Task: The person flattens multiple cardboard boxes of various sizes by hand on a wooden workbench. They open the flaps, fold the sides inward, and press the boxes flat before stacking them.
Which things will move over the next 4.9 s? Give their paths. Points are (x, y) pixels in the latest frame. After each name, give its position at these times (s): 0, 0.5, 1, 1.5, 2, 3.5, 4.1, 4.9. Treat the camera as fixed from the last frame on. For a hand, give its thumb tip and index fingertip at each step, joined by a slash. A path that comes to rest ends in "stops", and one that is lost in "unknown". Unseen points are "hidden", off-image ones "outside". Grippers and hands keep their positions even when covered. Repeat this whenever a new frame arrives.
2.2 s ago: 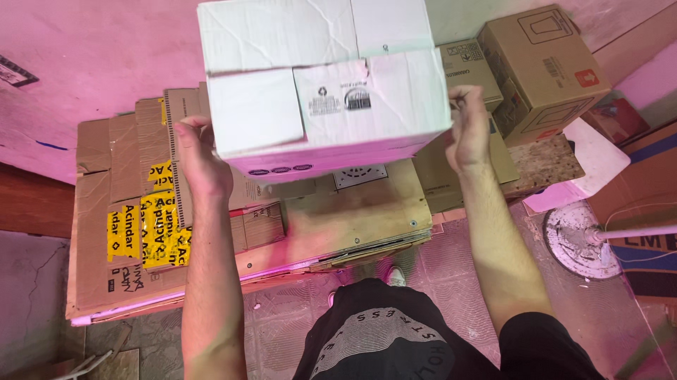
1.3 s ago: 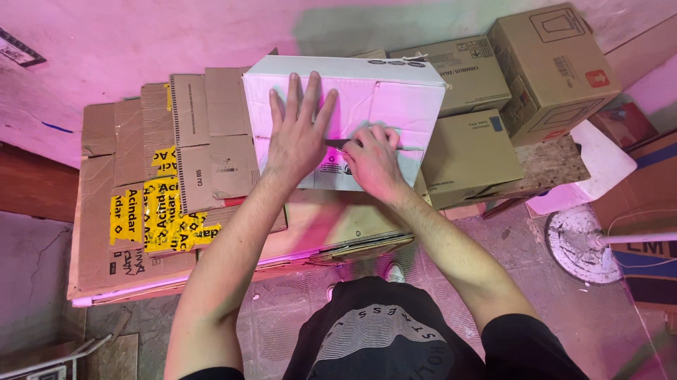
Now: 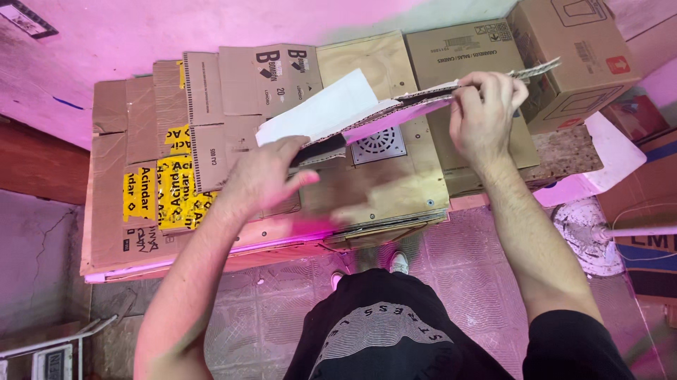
white cardboard box: (386, 113) (290, 104) (313, 118) stops
small brown box with blue marks: (481, 156) (481, 156) (481, 156) (481, 156) (481, 156) (517, 134) (463, 57) (342, 95)
left hand: (313, 169)/(304, 142) (261, 148)/(256, 143) (270, 177)/(261, 174) (303, 181)/(295, 162) (316, 172)/(296, 155) (484, 138)/(457, 127) (390, 93)/(377, 71) (347, 104)/(347, 66)
right hand: (457, 92)/(457, 95) (357, 78)/(384, 32) (308, 196)/(313, 165) (311, 200)/(313, 172) (366, 188)/(366, 179) (570, 108)/(556, 123) (597, 37)/(543, 36) (359, 159)/(361, 117)

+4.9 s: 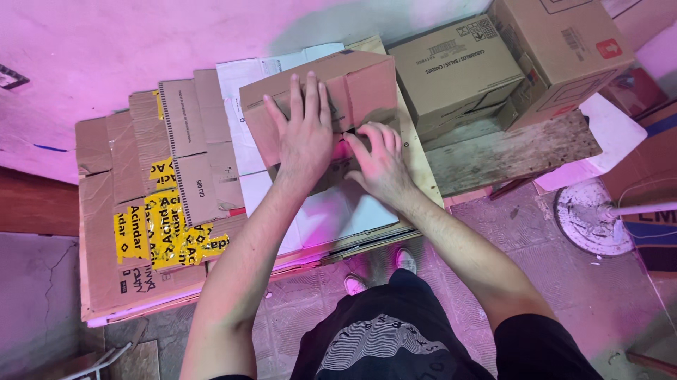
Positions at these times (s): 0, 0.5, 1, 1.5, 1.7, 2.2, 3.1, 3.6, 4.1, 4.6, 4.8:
small brown box with blue marks: (323, 118) (324, 122) (325, 128) (334, 143) (337, 160) (334, 163) (321, 124) (325, 80) (327, 86) (324, 91) (327, 97)
left hand: (330, 125)/(325, 86) (327, 120)/(317, 66) (326, 128)/(308, 67) (352, 158)/(332, 109) (378, 209)/(347, 146) (291, 156)/(250, 143) (299, 148)/(237, 107) (325, 123)/(331, 95) (333, 134)/(352, 119) (325, 136)/(342, 94) (318, 150)/(320, 88)
right hand: (349, 177)/(346, 135) (349, 172)/(349, 160) (365, 178)/(358, 180) (379, 173)/(392, 155) (391, 127)/(403, 101) (369, 134)/(372, 109) (345, 167)/(363, 108) (349, 180)/(343, 145) (347, 178)/(346, 156) (355, 181)/(355, 179) (370, 185)/(365, 179)

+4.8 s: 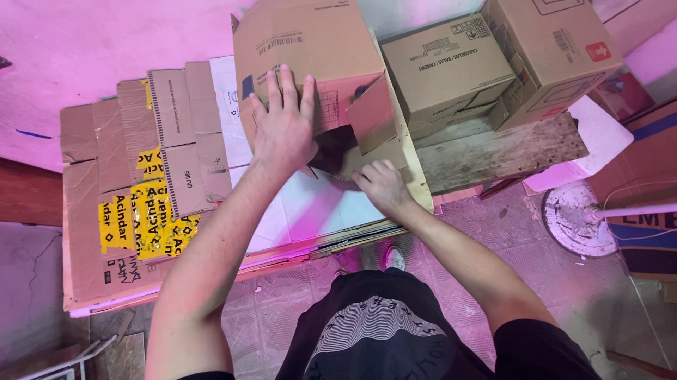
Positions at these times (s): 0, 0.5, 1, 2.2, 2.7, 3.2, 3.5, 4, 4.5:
small brown box with blue marks: (317, 90) (352, 96) (319, 94) (326, 113) (318, 110) stops
brown box printed Caramelos/Candies: (447, 74) (447, 74) (447, 74) (447, 74) (447, 74) (447, 74) (517, 14) (507, 18) outside
left hand: (307, 142)/(310, 79) (271, 154)/(275, 133) (271, 163)/(261, 162) (288, 184)/(275, 168) (325, 188)/(316, 169) (437, 146)/(428, 127) (437, 119)/(405, 109) (425, 120)/(391, 118) (450, 99)/(414, 90)
right hand: (359, 180)/(354, 174) (428, 118)/(428, 114) (369, 78)/(390, 31) (320, 190)/(326, 159) (359, 165)/(360, 151) (466, 114)/(469, 104) (486, 101)/(501, 86) (485, 90)/(504, 79) (538, 48)/(548, 39)

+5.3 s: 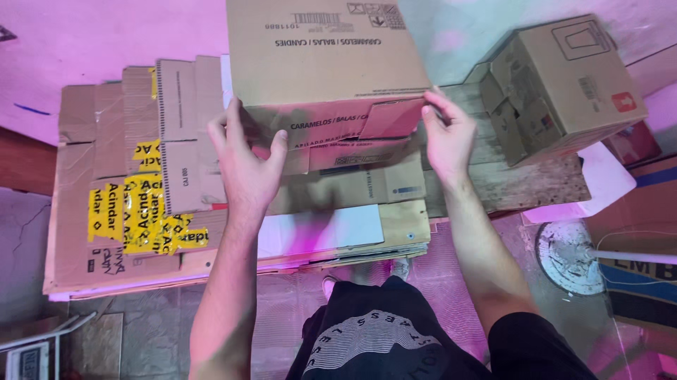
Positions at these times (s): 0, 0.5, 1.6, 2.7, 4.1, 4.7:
brown box printed Caramelos/Candies: (328, 79) (304, 102) (301, 92) (286, 93) (279, 117) (264, 123)
left hand: (283, 139)/(238, 100) (300, 162)/(319, 143) (298, 122)/(312, 84) (206, 146)/(186, 117) (250, 88)/(272, 45) (191, 65)/(214, 44)
right hand: (426, 110)/(429, 91) (343, 173)/(341, 158) (334, 186)/(331, 180) (368, 124)/(392, 83) (315, 217)/(315, 128) (282, 199)/(300, 182)

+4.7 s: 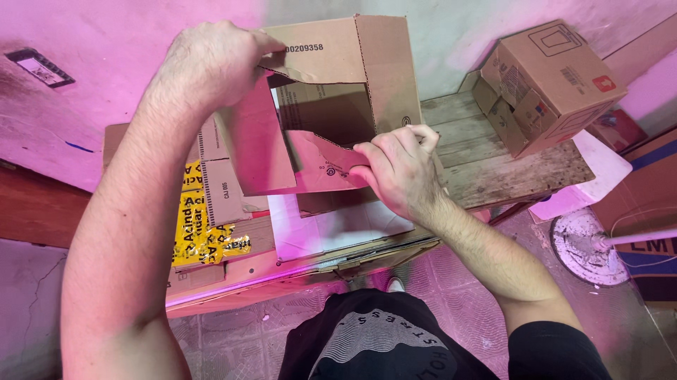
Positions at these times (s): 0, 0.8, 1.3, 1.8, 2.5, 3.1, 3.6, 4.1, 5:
brown box printed Caramelos/Candies: (323, 106) (292, 126) (262, 124) (261, 144) (292, 141) (302, 134) (311, 166) stops
brown box with red arrow label: (548, 87) (548, 87) (548, 87) (548, 87) (548, 87) (548, 87) (548, 87) (548, 87) (575, 72)
left hand: (265, 63)/(278, 49) (133, 116)/(189, 108) (152, 180)/(128, 132) (197, 173)/(178, 172) (260, 202)/(234, 181) (306, 179)/(295, 158) (315, 165)/(296, 147) (436, 176)/(431, 150) (439, 173)/(430, 156)
right hand: (345, 165)/(359, 148) (401, 115)/(407, 114) unknown

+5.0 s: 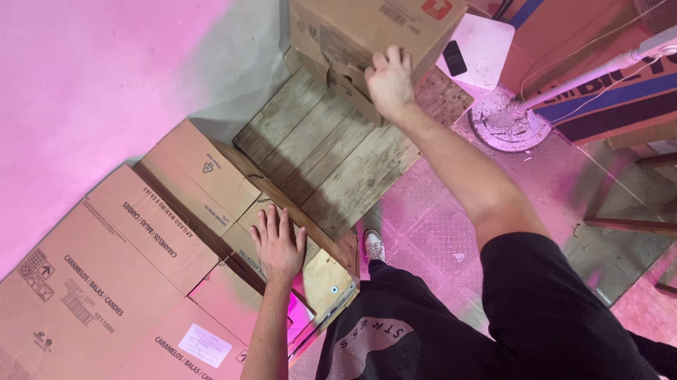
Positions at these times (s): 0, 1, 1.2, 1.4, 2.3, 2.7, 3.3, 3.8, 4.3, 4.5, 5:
brown box with red arrow label: (370, 47) (261, 185) (127, 248) (37, 331) outside (32, 357) (32, 352) outside outside outside outside
left hand: (303, 229)/(284, 210) (269, 256)/(251, 227) (187, 319)/(161, 286) (155, 364)/(122, 353) outside outside outside outside outside outside outside
right hand: (374, 77)/(372, 71) (279, 203)/(295, 194) (161, 291)/(177, 281) outside outside (158, 353)/(139, 357) (156, 363)/(150, 357) outside (39, 359)/(57, 296) (25, 379)/(46, 307) outside

